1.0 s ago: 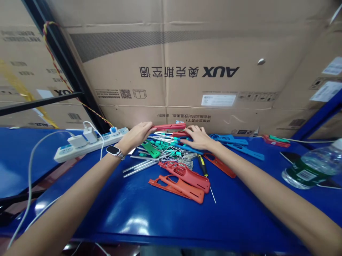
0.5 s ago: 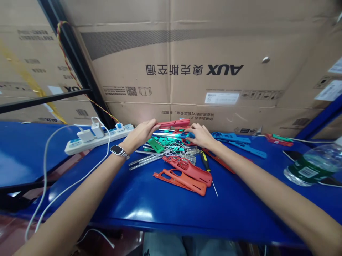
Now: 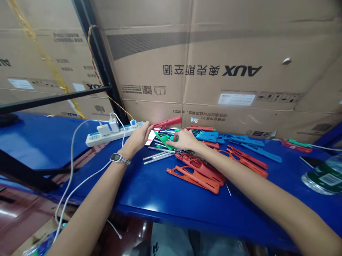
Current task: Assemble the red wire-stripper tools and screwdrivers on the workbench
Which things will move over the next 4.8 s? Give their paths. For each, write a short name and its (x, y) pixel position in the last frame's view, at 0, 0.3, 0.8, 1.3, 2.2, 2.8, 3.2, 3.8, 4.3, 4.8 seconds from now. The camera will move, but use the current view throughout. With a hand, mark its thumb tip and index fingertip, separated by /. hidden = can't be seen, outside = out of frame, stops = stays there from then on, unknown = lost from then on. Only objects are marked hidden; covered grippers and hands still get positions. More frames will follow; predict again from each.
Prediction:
red plastic handle shell: (167, 123) (165, 122) (183, 123) (190, 124) (188, 123) (187, 123) (222, 134) (235, 146) (244, 151) hidden
green plastic handle shell: (166, 142) (165, 137) (199, 127) (200, 131) stops
red-orange plastic handle shell: (201, 129) (201, 129) hidden hidden (205, 124) (205, 122) (233, 124) (242, 142) stops
stack of red handle shells: (202, 167) (202, 167) (202, 167) (202, 167) (202, 167) (202, 167) (202, 167) (202, 167) (198, 163) (210, 148)
left hand: (153, 127)/(151, 133) (150, 127)/(149, 132) (167, 128)/(163, 133) (176, 127)/(172, 133) (172, 128)/(168, 133) (172, 127)/(168, 134) (204, 131)/(198, 137) (226, 143)/(224, 143) (189, 165)/(192, 157) (201, 152)/(205, 142)
right hand: (169, 142)/(175, 143) (168, 141)/(174, 140) (209, 127)/(206, 125) (210, 131)/(206, 129) (196, 129)/(196, 126) (202, 118)/(202, 120) (235, 122)/(234, 124) (242, 143)/(234, 136) (203, 171)/(205, 166) (215, 154)/(215, 149)

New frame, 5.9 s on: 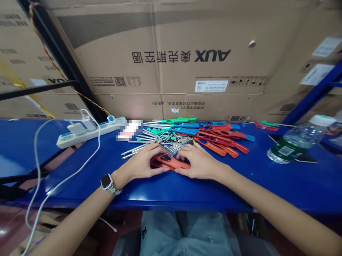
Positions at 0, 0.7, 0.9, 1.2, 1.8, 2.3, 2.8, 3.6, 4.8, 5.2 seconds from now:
orange plastic handle shell: (174, 163) (167, 147) (165, 144) (166, 154) (172, 163) stops
orange plastic handle shell: (170, 166) (170, 166) (170, 166) (172, 151) (176, 127) stops
metal nozzle tube with wired igniter: hidden hidden hidden hidden hidden hidden (154, 129) (151, 132) (152, 145) (153, 145)
left hand: (169, 167)/(170, 156) (157, 144)/(159, 144) (151, 143)/(153, 143) (150, 153)/(149, 157) (154, 145)/(157, 143) (157, 139)/(156, 139) (156, 130)/(156, 130) (159, 134)/(160, 131) (167, 146)/(167, 146) (166, 147)/(169, 146)
right hand: (176, 171)/(179, 163) (179, 146)/(179, 141) (174, 166)/(176, 157) (183, 156)/(181, 156) (182, 131)/(180, 131) (173, 143)/(173, 139) (172, 136)/(172, 133) (168, 141)/(172, 139) (168, 148)/(170, 150) (170, 148)/(170, 149)

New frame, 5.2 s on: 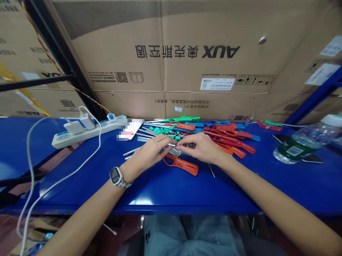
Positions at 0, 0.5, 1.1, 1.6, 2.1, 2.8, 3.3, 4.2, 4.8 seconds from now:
metal nozzle tube with wired igniter: (159, 145) hidden hidden (163, 146) (162, 146) (166, 148) (153, 152) (151, 156) (136, 169)
left hand: (173, 147)/(176, 146) (173, 147)/(174, 150) (173, 149)/(177, 150) (174, 148)/(177, 143) (174, 149)/(176, 146) (173, 150)/(176, 149) (170, 154)/(168, 155) (170, 152)/(168, 152) (169, 156)/(165, 156)
right hand: (177, 148)/(177, 149) (176, 148)/(175, 149) (178, 148)/(177, 150) (178, 147)/(177, 148) (177, 148)/(181, 153) (186, 160)/(184, 149) (187, 159)/(185, 150) (192, 157)/(186, 151) (185, 158)/(185, 157)

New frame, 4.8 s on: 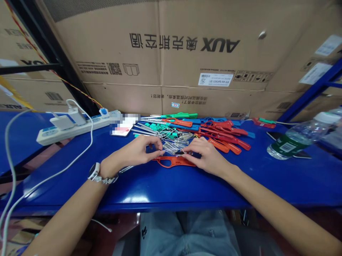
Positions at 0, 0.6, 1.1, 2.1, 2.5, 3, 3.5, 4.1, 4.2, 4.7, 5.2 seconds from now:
orange plastic handle shell: (176, 161) (174, 163) (175, 162) (178, 162) (181, 162) (185, 166) (184, 165) stops
metal nozzle tube with wired igniter: (131, 166) hidden hidden (125, 176) (123, 178) (126, 175) (127, 173) hidden hidden hidden hidden
small clear plastic tank: hidden hidden hidden hidden (183, 153) (188, 158) (188, 161) stops
left hand: (165, 152)/(162, 153) (174, 165)/(176, 164) (171, 162)/(175, 165) (177, 170)/(178, 167) (176, 171)/(178, 167) (176, 173)/(180, 169) (176, 174)/(181, 169) (176, 176)/(183, 169) (176, 176)/(183, 169) (178, 172)/(184, 162) (177, 170)/(182, 165)
right hand: (182, 155)/(182, 154) (177, 164)/(178, 162) (179, 166)/(177, 162) (182, 169)/(178, 166) (180, 157)/(181, 155) (185, 158)/(184, 156) (185, 159)/(185, 161) (190, 163)/(186, 160) (191, 163)/(185, 160) (192, 165)/(185, 158) (191, 165)/(184, 157)

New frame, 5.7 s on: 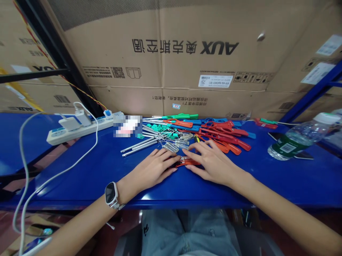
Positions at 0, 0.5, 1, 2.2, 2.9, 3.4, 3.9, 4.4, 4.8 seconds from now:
orange plastic handle shell: (184, 161) (173, 161) (176, 158) (180, 157) (184, 156) (189, 157) stops
orange plastic handle shell: (182, 124) (182, 124) (182, 124) (182, 124) (182, 124) (182, 123) (180, 121) (185, 138) (186, 128)
metal nozzle tube with wired igniter: hidden (154, 165) (155, 157) (161, 157) (162, 157) (156, 156) stops
small clear plastic tank: (188, 159) hidden hidden hidden hidden (197, 156) stops
left hand: (178, 169)/(183, 158) (159, 167)/(164, 161) (160, 157)/(166, 158) (163, 157)/(168, 159) (166, 157)/(169, 156) (169, 135)/(170, 137) (167, 125)/(169, 124) (179, 136)/(182, 134) (167, 132)/(168, 130)
right hand: (187, 166)/(182, 154) (170, 166)/(168, 160) (174, 162)/(171, 158) (180, 158)/(174, 157) (180, 157)/(177, 155) (182, 130)/(181, 128) (178, 125)/(180, 120) (185, 144)/(182, 134) (186, 132)/(185, 125)

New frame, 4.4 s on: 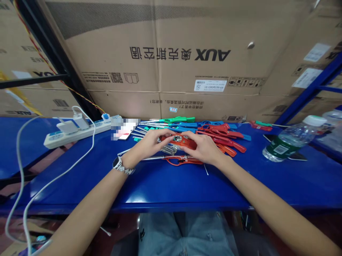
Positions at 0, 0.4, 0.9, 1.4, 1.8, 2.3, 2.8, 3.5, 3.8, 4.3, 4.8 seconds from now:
orange plastic handle shell: (181, 141) (182, 131) (180, 135) (182, 136) (183, 136) (183, 136) hidden hidden hidden hidden hidden
small green plastic trigger: hidden hidden hidden hidden (173, 138) (175, 134) (178, 140) (176, 141) (178, 141) (181, 143) (177, 139)
left hand: (175, 138)/(178, 137) (163, 135)/(165, 133) (170, 140)/(170, 140) (170, 139)/(172, 139) (164, 143)/(169, 143) (176, 136)/(178, 128) (178, 135)/(176, 142) (180, 144)/(184, 137) (181, 142)/(185, 135) (180, 146)/(186, 140) (179, 142)/(177, 138)
right hand: (181, 146)/(179, 137) (182, 134)/(181, 128) (183, 134)/(182, 129) (180, 136)/(178, 134) (178, 139)/(177, 138) (176, 141)/(176, 139) (176, 142)/(178, 143) (178, 139)/(185, 148) (179, 137)/(182, 142) (178, 137)/(183, 145) (178, 147)/(176, 138)

